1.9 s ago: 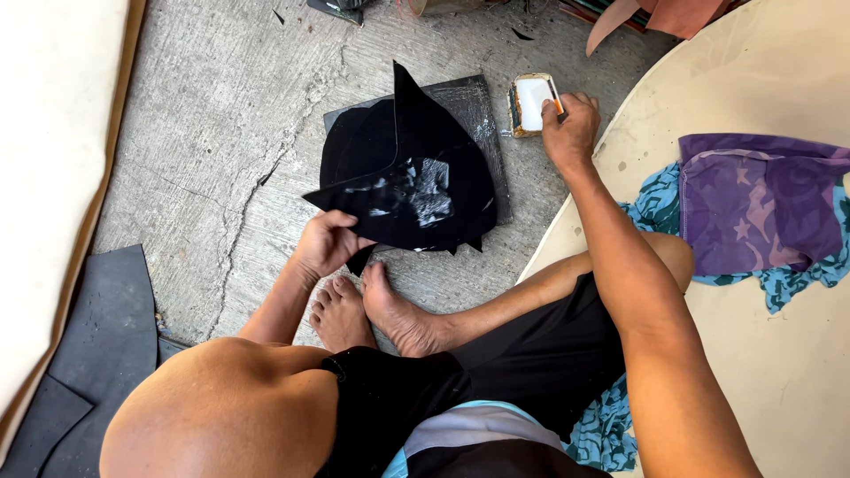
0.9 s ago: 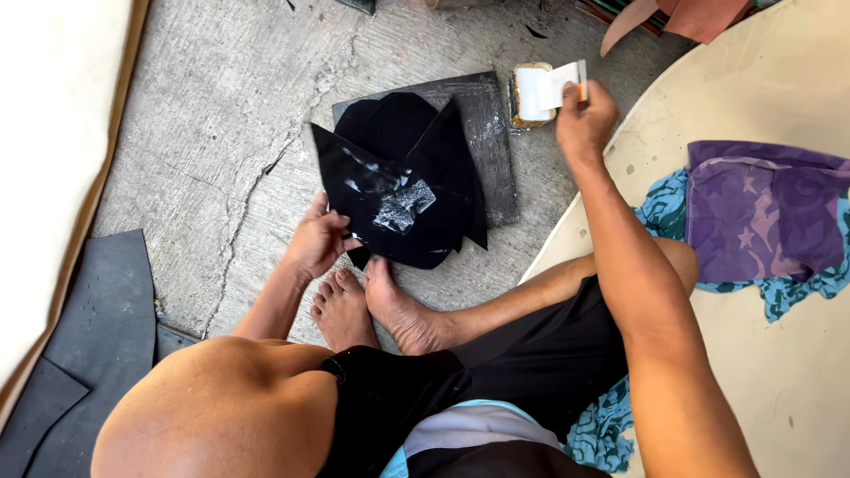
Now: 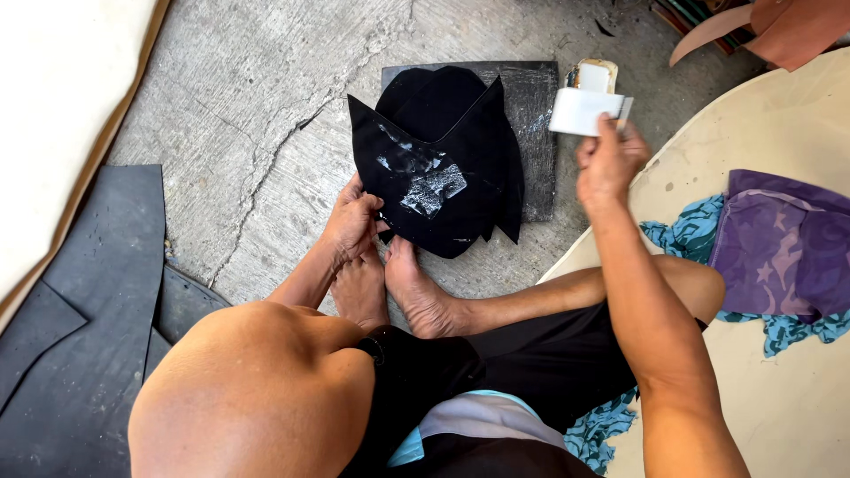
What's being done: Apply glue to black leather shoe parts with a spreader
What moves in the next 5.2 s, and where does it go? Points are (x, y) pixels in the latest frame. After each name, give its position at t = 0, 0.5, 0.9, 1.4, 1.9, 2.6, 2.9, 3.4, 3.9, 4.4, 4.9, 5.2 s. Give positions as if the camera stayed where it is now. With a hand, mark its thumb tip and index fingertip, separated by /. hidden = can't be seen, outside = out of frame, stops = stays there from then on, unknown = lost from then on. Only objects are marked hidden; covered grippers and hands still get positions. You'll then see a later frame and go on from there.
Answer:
black V-shaped leather shoe piece: (428, 179) (421, 187) (422, 189) (412, 187) (410, 189) (407, 176) (417, 146) (415, 142) (408, 141) (427, 145) (437, 157) (433, 156)
white spreader card with orange stripe: (590, 113) (471, 124) (495, 92) (459, 127) (502, 93) (529, 92) (613, 88) (619, 93) (623, 92) (602, 68) (616, 61) (615, 63)
left hand: (384, 207)/(385, 177) (378, 213)/(378, 186) (376, 216)/(378, 183) (366, 218)/(366, 189) (367, 213)/(367, 193) (363, 207)/(360, 184) (384, 198)/(378, 173) (400, 209)/(392, 180) (360, 160)/(376, 145) (394, 215)/(403, 160) (440, 233)/(417, 180) (380, 172)/(385, 179)
right hand: (604, 115)/(603, 130) (482, 125)/(490, 138) (504, 86)/(514, 105) (470, 124)/(483, 142) (506, 93)/(504, 101) (538, 95)/(545, 116) (629, 87)/(625, 105) (627, 94)/(630, 115) (627, 93)/(623, 101) (612, 78)/(606, 85) (622, 66)/(620, 83) (625, 64)/(622, 82)

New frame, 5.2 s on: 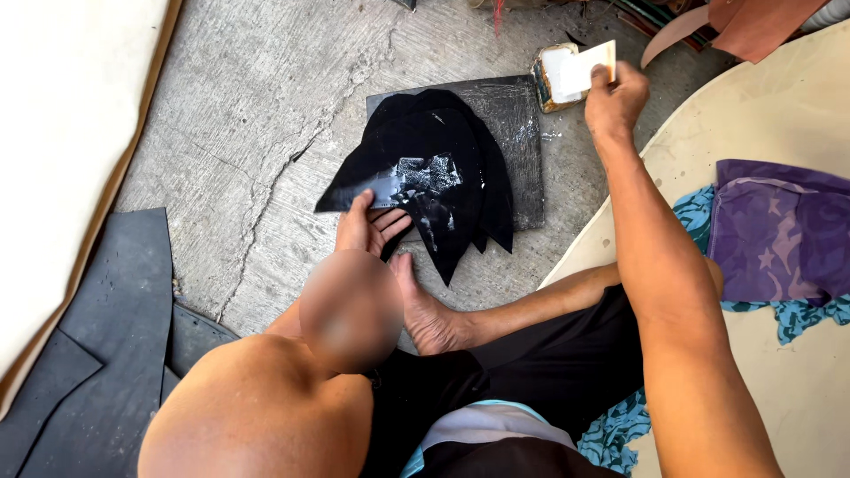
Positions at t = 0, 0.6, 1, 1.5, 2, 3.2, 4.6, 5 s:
white spreader card with orange stripe: (588, 68) (452, 117) (407, 124) (435, 114) (443, 106) (544, 87) (458, 140) (470, 111)
left hand: (372, 192)/(378, 199) (318, 207)/(362, 207) (374, 223)/(369, 197) (379, 195)/(366, 191) (371, 188)/(364, 197) (381, 199)/(381, 186) (381, 204)/(380, 188) (376, 199)/(381, 187)
right hand: (598, 67)/(596, 84) (470, 113)/(469, 119) (423, 118)/(427, 129) (449, 110)/(455, 128) (453, 100)/(458, 118) (556, 92)/(554, 92) (470, 129)/(482, 140) (477, 108)/(488, 122)

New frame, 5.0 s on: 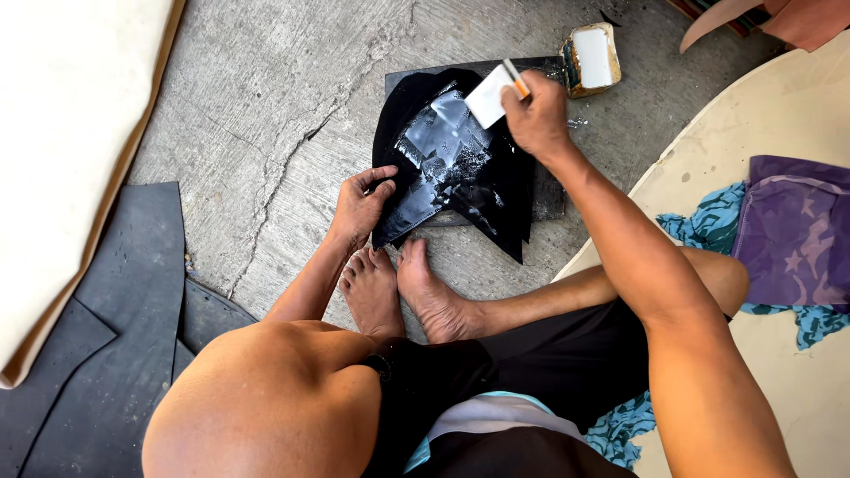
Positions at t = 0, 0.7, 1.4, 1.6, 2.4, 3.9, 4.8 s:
black V-shaped leather shoe piece: (448, 163) (447, 162) (447, 163) (452, 158) (428, 134) (443, 174) (452, 178)
white spreader card with orange stripe: (495, 93) (497, 89) (441, 99) (497, 74) (628, 48) (600, 55) (451, 108)
left hand: (393, 182)/(398, 170) (395, 181)/(399, 165) (391, 180)/(392, 167) (394, 178)/(397, 160) (398, 190)/(392, 161) (401, 205)/(395, 192) (393, 199)/(396, 204)
right hand: (503, 90)/(513, 106) (508, 87)/(509, 103) (451, 100)/(451, 115) (498, 80)/(502, 94) (640, 57)/(632, 64) (612, 59)/(610, 63) (455, 108)/(465, 124)

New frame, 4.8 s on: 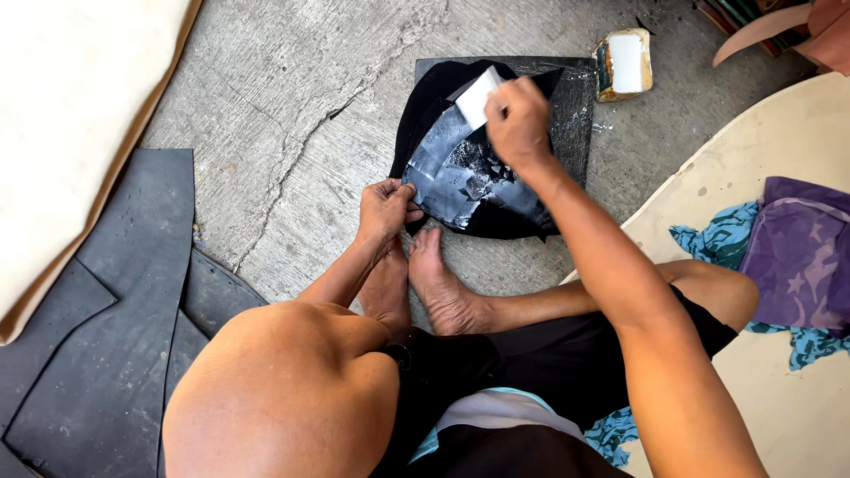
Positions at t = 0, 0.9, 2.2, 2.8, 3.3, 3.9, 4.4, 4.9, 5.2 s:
black V-shaped leather shoe piece: (473, 170) (480, 167) (393, 140) (466, 172) (463, 182) (468, 175) (474, 172) (452, 150) (452, 153)
white spreader card with orange stripe: (481, 98) (510, 82) (656, 53) (576, 83) (454, 121) (516, 97) (664, 51) (673, 55) (513, 125)
left hand: (411, 186)/(414, 191) (406, 188)/(410, 192) (340, 176)/(345, 143) (408, 202)/(412, 181) (412, 208)/(423, 187) (410, 210)/(420, 188) (419, 207)/(423, 188) (415, 176)/(403, 164) (415, 191)/(408, 168)
right hand: (486, 98)/(493, 115) (515, 86)/(519, 104) (662, 56)/(663, 77) (599, 79)/(595, 89) (479, 111)/(483, 129) (528, 90)/(536, 109) (670, 47)/(670, 69) (670, 59)/(666, 79) (537, 117)/(541, 128)

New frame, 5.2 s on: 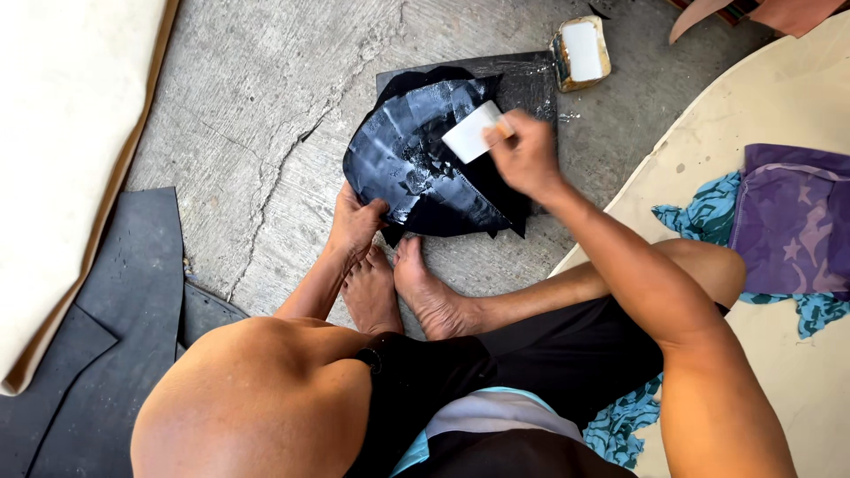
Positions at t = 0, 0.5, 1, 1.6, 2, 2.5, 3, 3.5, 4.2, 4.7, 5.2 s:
black V-shaped leather shoe piece: (420, 166) (416, 169) (408, 166) (407, 179) (407, 178) (411, 181) (412, 178) (410, 180) (412, 182) (408, 176) (409, 172)
white spreader card with orange stripe: (475, 131) (447, 137) (495, 76) (490, 84) (487, 95) (421, 156) (493, 83) (478, 92) (500, 70) (447, 120) (500, 72)
left hand: (389, 207)/(378, 185) (381, 208)/(374, 190) (374, 214)/(364, 195) (369, 230)/(361, 206) (364, 212)/(356, 191) (371, 216)/(365, 193) (367, 222)/(359, 196) (354, 190)/(356, 182) (348, 193)/(354, 182) (357, 185)/(359, 165) (340, 169)/(344, 169)
right hand: (497, 120)/(503, 131) (460, 130)/(472, 143) (503, 76)/(510, 99) (500, 79)/(507, 101) (496, 93)/(502, 115) (441, 138)/(454, 151) (507, 78)/(515, 99) (496, 83)/(507, 97) (504, 70)/(509, 82) (452, 121)/(462, 128) (508, 72)/(516, 96)

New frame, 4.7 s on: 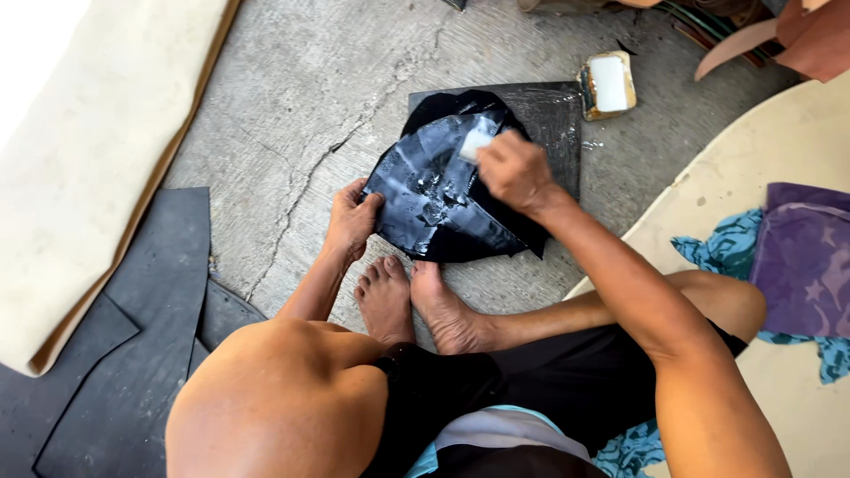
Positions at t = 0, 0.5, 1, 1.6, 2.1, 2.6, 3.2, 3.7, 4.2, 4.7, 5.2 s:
black V-shaped leather shoe piece: (436, 194) (438, 190) (442, 192) (445, 186) (432, 174) (420, 184) (425, 187) stops
white spreader card with orange stripe: (478, 143) (532, 102) (456, 164) (610, 75) (617, 72) (546, 126) (485, 131) (524, 83) (466, 133) (448, 149) (515, 100)
left hand: (387, 199)/(390, 180) (373, 183)/(377, 183) (392, 182)/(398, 168) (391, 191)/(404, 181) (387, 222)/(384, 172) (404, 237)/(391, 210) (405, 239)/(393, 209) (403, 241)/(392, 210) (411, 243)/(401, 216) (409, 245)/(398, 214) (404, 242)/(394, 211)
right hand: (483, 145)/(492, 152) (540, 102)/(545, 125) (491, 152)/(489, 163) (619, 76)/(624, 96) (626, 83)/(627, 96) (565, 123)/(569, 136) (494, 131)/(504, 146) (525, 86)/(525, 102) (472, 142)/(474, 153) (468, 145)/(474, 157) (527, 95)/(534, 113)

